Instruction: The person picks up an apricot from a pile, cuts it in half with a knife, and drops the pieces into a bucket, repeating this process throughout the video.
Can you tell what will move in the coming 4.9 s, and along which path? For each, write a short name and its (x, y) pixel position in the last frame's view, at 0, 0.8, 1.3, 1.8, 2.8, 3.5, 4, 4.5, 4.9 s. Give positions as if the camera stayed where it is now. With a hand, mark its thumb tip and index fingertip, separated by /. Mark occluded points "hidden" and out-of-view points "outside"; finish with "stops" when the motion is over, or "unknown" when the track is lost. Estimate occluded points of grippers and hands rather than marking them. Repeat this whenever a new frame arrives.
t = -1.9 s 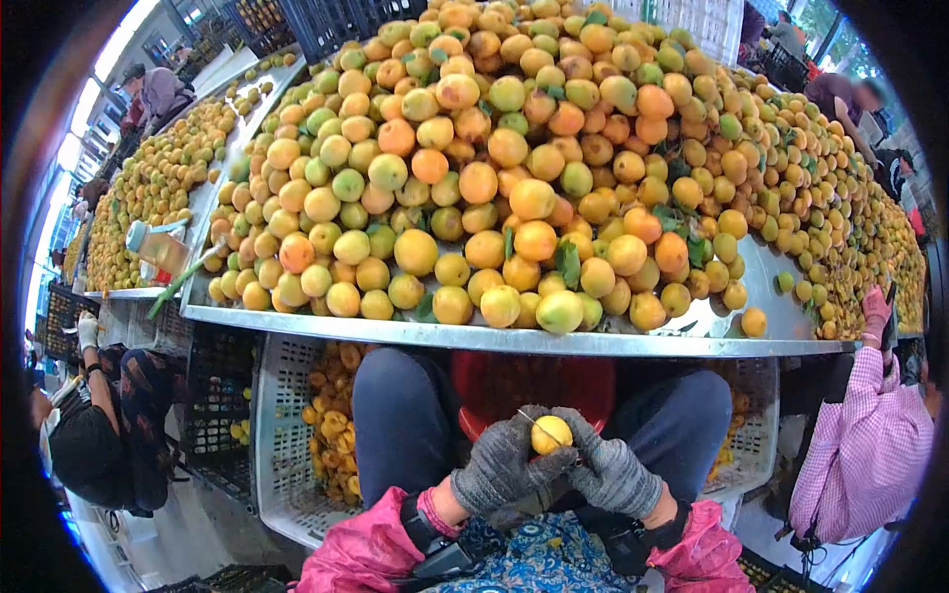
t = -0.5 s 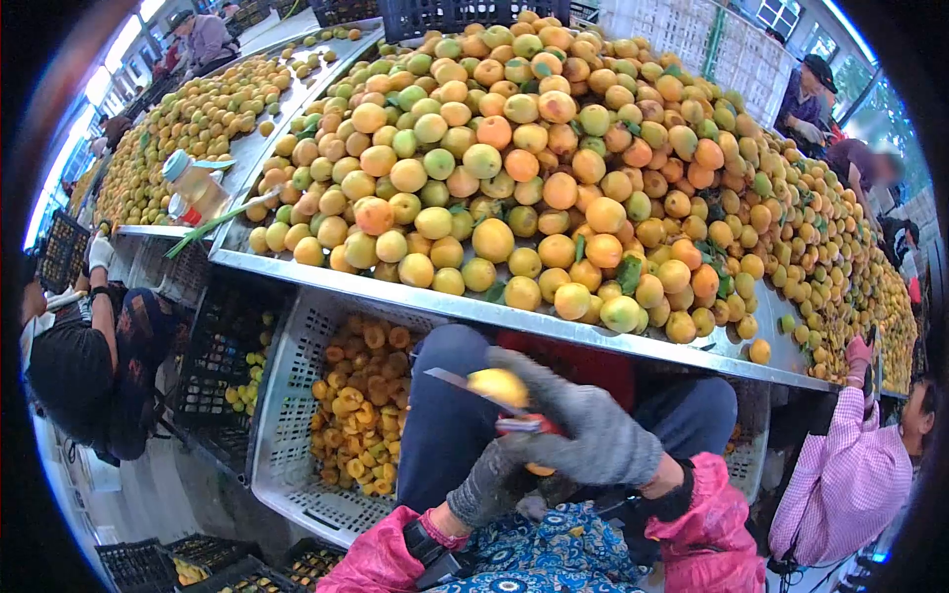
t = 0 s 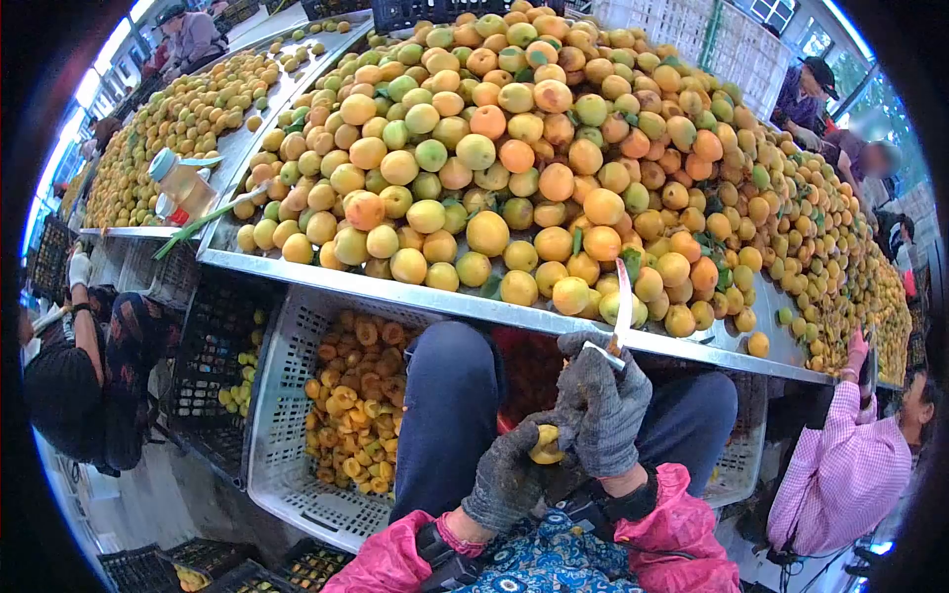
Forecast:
curved knife with red handle: (615, 344) (613, 394) (644, 356) (702, 346) (748, 317) (652, 393) (649, 406) (665, 416) (662, 449)
yellow apricot: (547, 443) (575, 464) (590, 464) (589, 413) hidden hidden hidden hidden hidden
greenish-yellow apricot: (614, 307) (614, 307) (614, 307) (614, 307) hidden (627, 373) (628, 375) (648, 392) (651, 423)
left hand: (525, 422)/(561, 416) (567, 435)/(586, 432) (599, 458)/(600, 431) (591, 396)/(602, 396) (642, 333)/(644, 288) (645, 377)/(660, 374) (648, 384)/(654, 371) (678, 403)/(657, 369) (687, 445)/(659, 387)
right hand: (588, 352)/(571, 343) (590, 409)/(579, 400) (634, 358)/(614, 375) (684, 334)/(675, 335) (740, 319)/(717, 319) (644, 412)/(634, 396) (637, 421)/(637, 396) (640, 434)/(643, 400) (647, 457)/(640, 431)

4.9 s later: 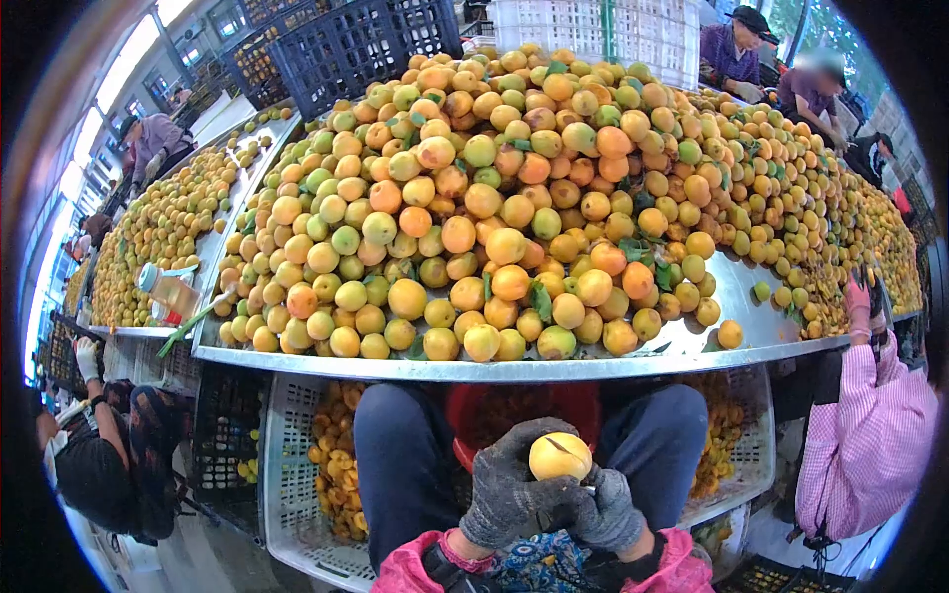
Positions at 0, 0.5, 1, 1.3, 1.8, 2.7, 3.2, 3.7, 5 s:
curved knife with red handle: (581, 482) (577, 485) (563, 489) (549, 484) (558, 489) (554, 480) (528, 484) (499, 466) (489, 472)
greenish-yellow apricot: (559, 458) (553, 466) (529, 479) (550, 465) (534, 469) (532, 475) (521, 467) (497, 459) (493, 460)
left hand: (576, 483)/(556, 421) (564, 490)/(552, 437) (541, 501)/(535, 456) (559, 469)/(582, 428) (553, 496)/(535, 443) (513, 464)/(537, 468) (518, 469)/(511, 441) (487, 452)/(493, 441) (495, 463)/(492, 452)
right hand: (560, 492)/(556, 465) (559, 497)/(554, 473) (558, 509)/(555, 488) (553, 496)/(554, 461) (545, 504)/(557, 450) (528, 508)/(538, 447) (509, 496)/(524, 441) (471, 471)/(489, 441) (469, 467)/(487, 446)

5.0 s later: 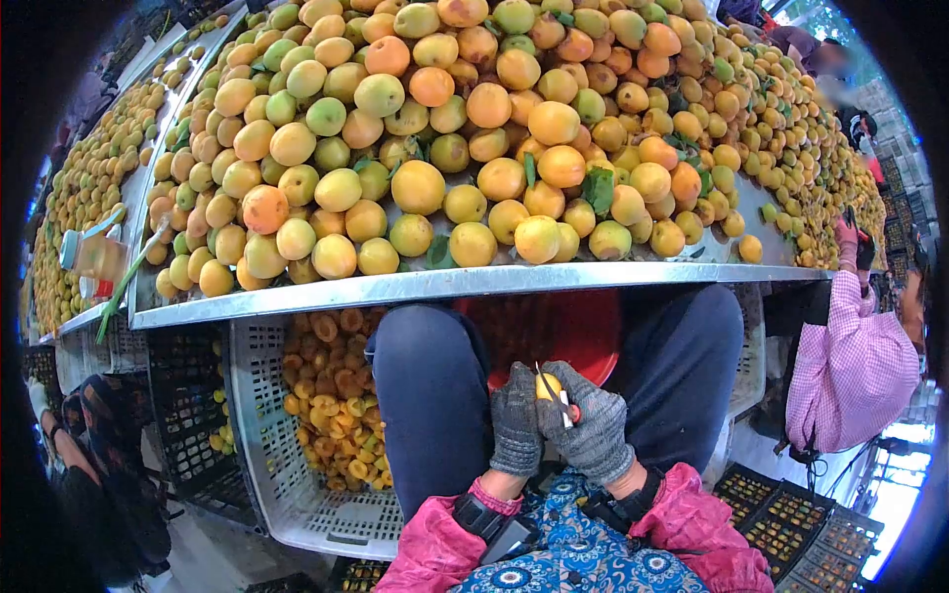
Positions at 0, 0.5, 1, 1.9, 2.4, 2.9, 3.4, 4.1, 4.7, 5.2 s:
curved knife with red handle: (562, 406) (564, 373) (644, 350) (631, 409) (562, 470) (402, 493) (340, 485) (211, 374) (222, 367) (218, 366)
greenish-yellow apricot: (547, 387) (545, 371) (609, 385) (604, 386) (519, 477) (335, 518) (281, 494) (322, 505) (318, 497) (329, 471)
left hand: (543, 389)/(534, 376) (527, 370)/(534, 377) (609, 401)/(594, 344) (607, 398)/(598, 357) (558, 505)/(511, 433) (366, 535)/(323, 475) (294, 504)/(279, 465) (303, 511)/(329, 472) (291, 497)/(321, 458) (295, 459)/(313, 436)
right hand: (538, 403)/(552, 372) (539, 381)/(545, 361) (619, 366)/(602, 373) (631, 433)/(630, 398) (554, 498)/(553, 462) (405, 513)/(401, 482) (346, 517)/(354, 490) (210, 390)/(224, 416) (225, 374)/(238, 411) (214, 390)/(236, 405)

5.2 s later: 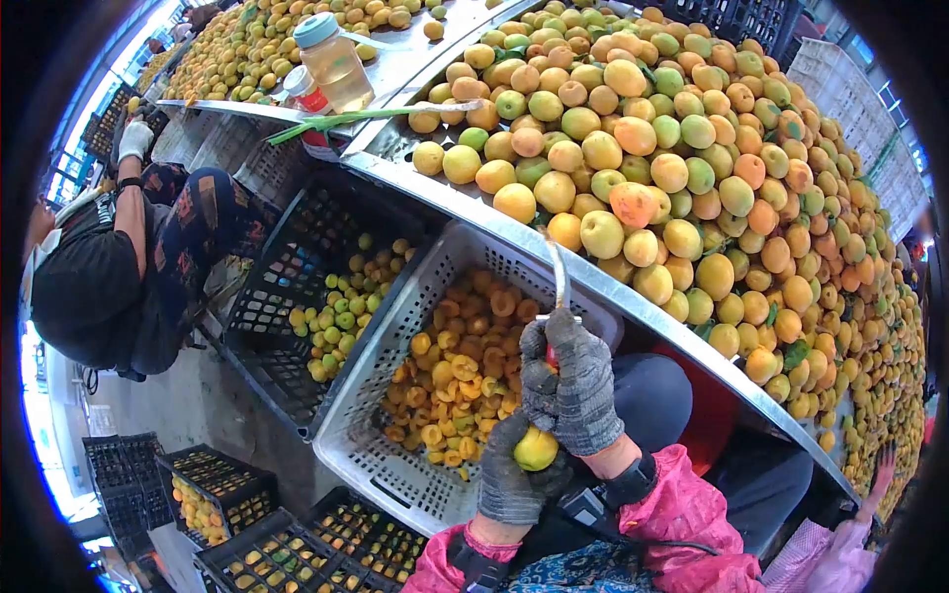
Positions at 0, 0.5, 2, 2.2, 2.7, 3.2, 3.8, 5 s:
curved knife with red handle: (560, 304) (551, 296) (744, 475) (734, 479) (723, 467) (775, 486) (812, 474) (775, 487)
greenish-yellow apricot: (535, 448) (530, 438) (728, 473) (717, 475) (705, 476) (708, 494) (707, 510) (715, 511)
left hand: (509, 420)/(532, 408) (507, 407)/(526, 397) (713, 474)/(713, 470) (709, 487)/(698, 483) (712, 478)/(704, 471) (709, 482)/(709, 474) (710, 489)/(716, 492) (727, 484)/(719, 496)
right hand: (552, 325)/(532, 346) (539, 313)/(530, 327) (732, 490)/(744, 467) (721, 485)/(728, 471) (712, 464)/(698, 467) (762, 481)/(749, 478) (812, 471)/(786, 460) (762, 474)/(755, 471)

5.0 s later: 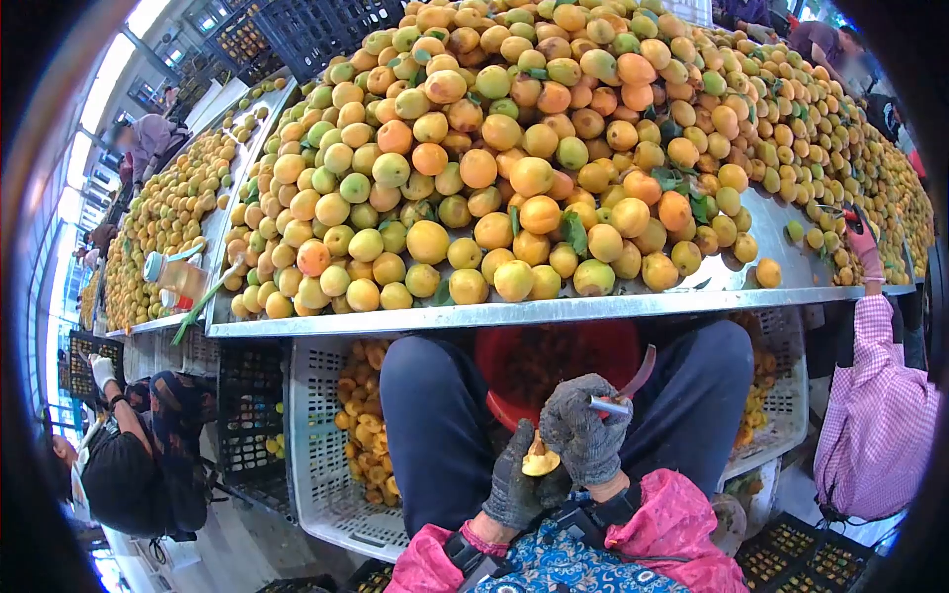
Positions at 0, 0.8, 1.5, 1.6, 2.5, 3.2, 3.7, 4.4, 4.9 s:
curved knife with red handle: (623, 397) (607, 346) (600, 339) (601, 335) (641, 322) (681, 342) (581, 401) (653, 353) (711, 329)
greenish-yellow apricot: (540, 460) (547, 466) (556, 464) (559, 465) (555, 421) (549, 395) (550, 407) hidden hidden
yellow-orange apricot: (630, 218) (630, 218) (630, 218) (630, 218) (630, 218) (630, 218) (630, 218) (630, 218) (576, 225)
left hand: (518, 428)/(555, 439) (548, 444)/(551, 435) (552, 445)/(552, 431) (553, 443)/(555, 429) (543, 393)/(556, 385) (530, 377)/(546, 381) (532, 407)/(536, 401) (375, 378)/(349, 353) (648, 225)/(634, 184)
right hand: (571, 396)/(567, 396) (573, 344)/(559, 369) (569, 339)/(560, 367) (568, 336)/(558, 365) (601, 314)/(582, 340) (639, 343)/(616, 344) (545, 417)/(552, 401) (629, 377)/(621, 369) (709, 344)/(682, 343)

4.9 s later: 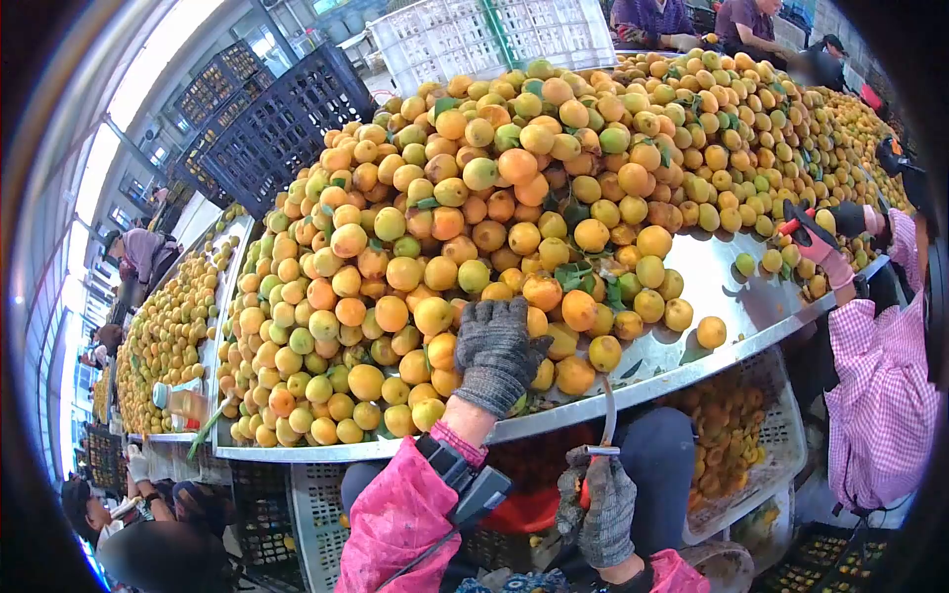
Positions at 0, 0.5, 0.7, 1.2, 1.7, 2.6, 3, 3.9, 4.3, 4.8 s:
curved knife with red handle: (605, 442) (488, 474) (386, 587) outside (496, 521) (498, 532) (501, 545) (502, 538) (492, 534) (510, 550)
yellow-orange apricot: (455, 371) (368, 412) (348, 455) (396, 501) (439, 499) (454, 527) (462, 543) (470, 521) (467, 521) (492, 542)
left hand: (545, 340)/(521, 303) (389, 424)/(352, 400) (354, 462)/(332, 437) (360, 507)/(412, 480) (391, 511)/(441, 478) (449, 545)/(461, 505) (466, 560)/(466, 525) (478, 548)/(448, 499) (489, 540)/(447, 507) (468, 536)/(499, 532)
right hand: (597, 461)/(576, 459) (511, 519)/(514, 464) (463, 569)/(456, 517) outside/(480, 572) (497, 552)/(501, 527) (506, 556)/(502, 524) (516, 563)/(505, 532) (510, 556)/(502, 508) (493, 554)/(491, 508) (492, 572)/(484, 519)

